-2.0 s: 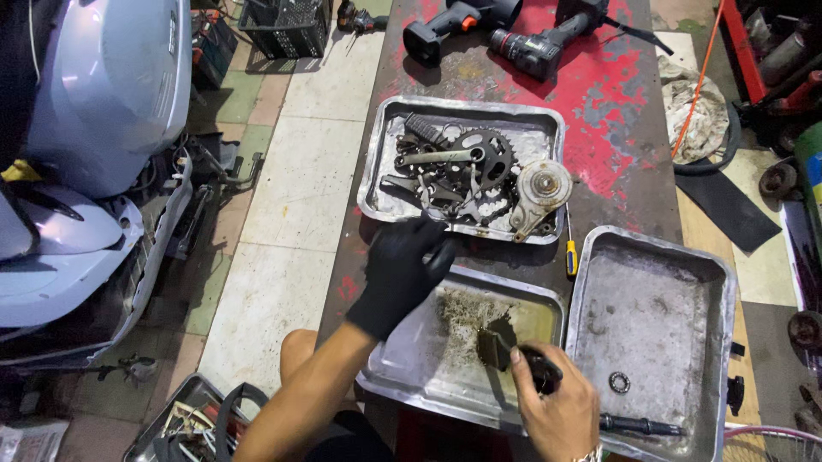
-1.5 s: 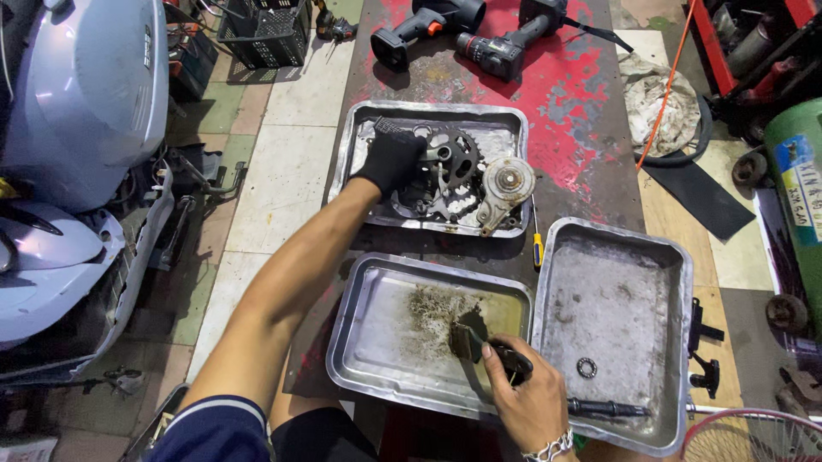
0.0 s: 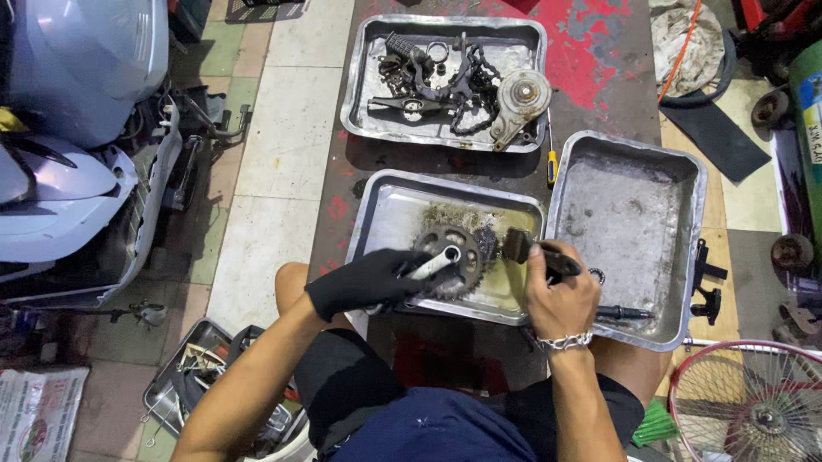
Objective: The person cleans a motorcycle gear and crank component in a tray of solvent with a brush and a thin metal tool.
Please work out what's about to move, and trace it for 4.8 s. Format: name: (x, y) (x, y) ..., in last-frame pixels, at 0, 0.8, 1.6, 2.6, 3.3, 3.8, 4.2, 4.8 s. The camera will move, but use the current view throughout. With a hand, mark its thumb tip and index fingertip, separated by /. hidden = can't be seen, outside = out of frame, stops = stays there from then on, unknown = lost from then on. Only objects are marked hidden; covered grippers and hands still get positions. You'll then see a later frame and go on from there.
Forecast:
silver crank arm with toothed chainring: (444, 259) (462, 267) (465, 264) (464, 262) (460, 262) stops
paintbrush with black and orange handle: (537, 254) (515, 253) (516, 242) (547, 248) (523, 261) (514, 271) (514, 260) (509, 238)
left hand: (421, 287)/(432, 264) (438, 282)/(444, 265) (438, 282)/(441, 262) (438, 280)/(438, 259) (436, 277)/(434, 256) stops
right hand: (535, 248)/(542, 245) (510, 248)/(511, 249) (515, 236)/(514, 236) (549, 237)/(546, 242) (521, 249)/(521, 254) (509, 257)/(504, 262) (516, 252)/(516, 254) (503, 239)/(509, 235)

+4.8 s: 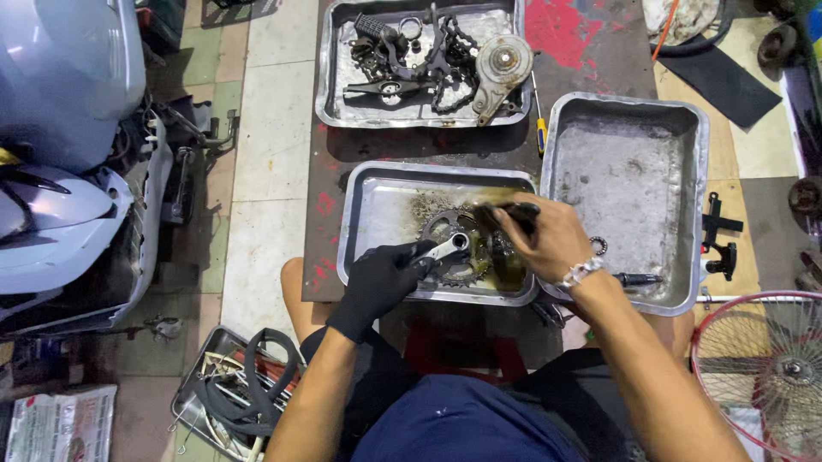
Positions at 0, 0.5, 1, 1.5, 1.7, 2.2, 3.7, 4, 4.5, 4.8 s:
paintbrush with black and orange handle: (505, 214) (489, 202) (524, 233) (515, 209) (522, 209) (522, 242) (509, 243) (515, 238) (525, 231) (515, 223)
right hand: (498, 215)/(504, 211) (476, 191)/(486, 195) (512, 232)/(517, 230) (505, 203)/(514, 207) (514, 205)/(516, 201) (516, 246)/(513, 228) (501, 241)/(506, 235) (506, 230)/(508, 224) (521, 219)/(520, 229) (512, 209)/(510, 219)

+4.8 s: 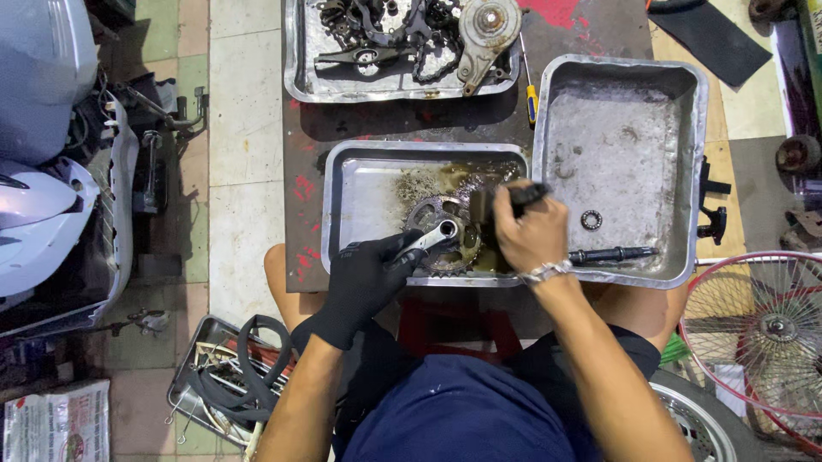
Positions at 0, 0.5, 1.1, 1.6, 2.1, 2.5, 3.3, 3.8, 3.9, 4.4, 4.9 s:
silver crank arm with toothed chainring: (439, 234) (440, 232) (442, 232) (439, 233) (438, 234) (420, 234) (401, 231) stops
paintbrush with black and orange handle: (506, 201) (505, 215) (508, 237) (495, 251) (491, 240) stops
thin screwdriver with yellow handle: (530, 89) (530, 89) (530, 89) (530, 89) (529, 48) (510, 103) (459, 258) (457, 251) (457, 247) (459, 252) (449, 246)
left hand: (420, 256)/(416, 232) (420, 255)/(416, 231) (422, 256)/(416, 231) (417, 258)/(413, 232) (420, 258)/(413, 233) (403, 265)/(393, 237) (390, 263)/(379, 237) stops
right hand: (502, 189)/(501, 199) (501, 204)/(503, 208) (503, 238)/(507, 227) (512, 274)/(490, 242) (528, 94)/(542, 64) (554, 44)/(565, 35) (475, 288)/(474, 264) (476, 282)/(473, 257) (478, 282)/(473, 257) (479, 282)/(476, 257) (471, 275)/(465, 249)

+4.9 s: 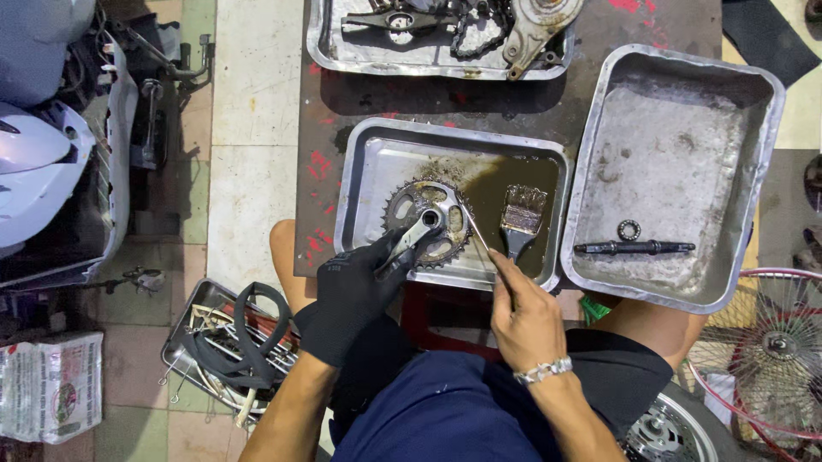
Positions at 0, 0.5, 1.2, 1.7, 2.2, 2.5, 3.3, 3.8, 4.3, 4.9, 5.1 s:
thin screwdriver with yellow handle: (488, 252) (477, 246) (463, 243) (450, 241) (452, 238) (448, 237) (496, 266) (501, 300) (495, 284) stops
right hand: (499, 278)/(495, 249) (486, 271)/(484, 244) (470, 270)/(467, 242) (459, 273)/(455, 244) (466, 264)/(463, 237) (462, 266)/(458, 236) (507, 290)/(504, 263) (512, 329)/(511, 299) (504, 312)/(503, 280) (504, 310)/(503, 280) (508, 316)/(506, 283)

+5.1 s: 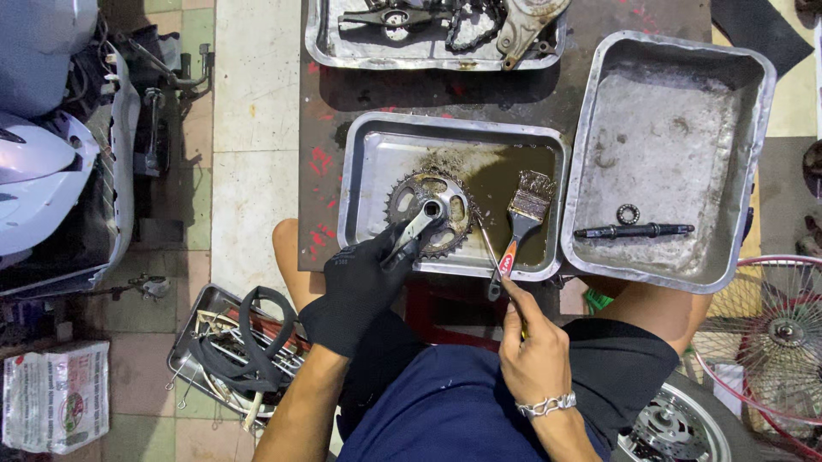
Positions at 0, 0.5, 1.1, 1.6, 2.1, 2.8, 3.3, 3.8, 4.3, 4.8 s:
thin screwdriver with yellow handle: (500, 275) (496, 279) (494, 258) (495, 243) (510, 245) (501, 202) (507, 184) (489, 160) (463, 146) (469, 135)
left hand: (413, 250)/(402, 223) (414, 251)/(401, 224) (416, 247)/(404, 223) (416, 247)/(403, 225) (411, 241)/(400, 216) (395, 235)/(393, 207) stops
right hand: (510, 306)/(506, 274) (506, 309)/(504, 281) (503, 287)/(501, 258) (506, 272)/(503, 247) (532, 278)/(520, 246) (525, 223)/(501, 197) (534, 200)/(506, 180) (527, 169)/(488, 157) (501, 141)/(467, 138) (495, 134)/(478, 126)

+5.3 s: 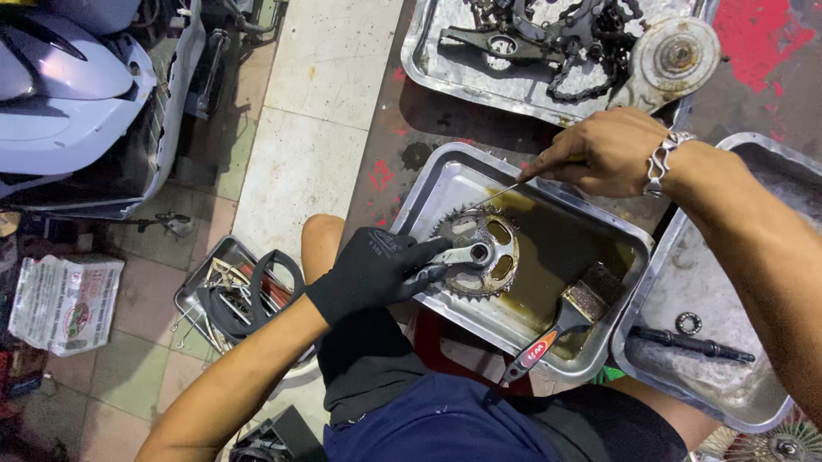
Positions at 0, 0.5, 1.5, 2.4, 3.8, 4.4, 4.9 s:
silver crank arm with toothed chainring: (473, 254) (474, 253) (475, 255) (488, 244) (501, 259) (519, 260) (528, 266)
paintbrush with black and orange handle: (568, 320) (568, 320) (568, 320) (568, 320) (601, 314) (654, 319) (640, 318)
thin screwdriver with yellow handle: (523, 181) (504, 191) (566, 185) (643, 228) (730, 300) stops
left hand: (440, 275)/(448, 242) (442, 275)/(450, 243) (447, 274)/(452, 247) (460, 276)/(455, 237) (434, 295)/(461, 243) (485, 231)/(493, 233) (493, 242)/(501, 239)
right hand: (551, 182)/(529, 174) (527, 194)/(505, 185) (600, 192)/(576, 174) (607, 249)/(643, 225) (586, 322)/(590, 292) (636, 291)/(640, 270) (623, 293)/(625, 276)

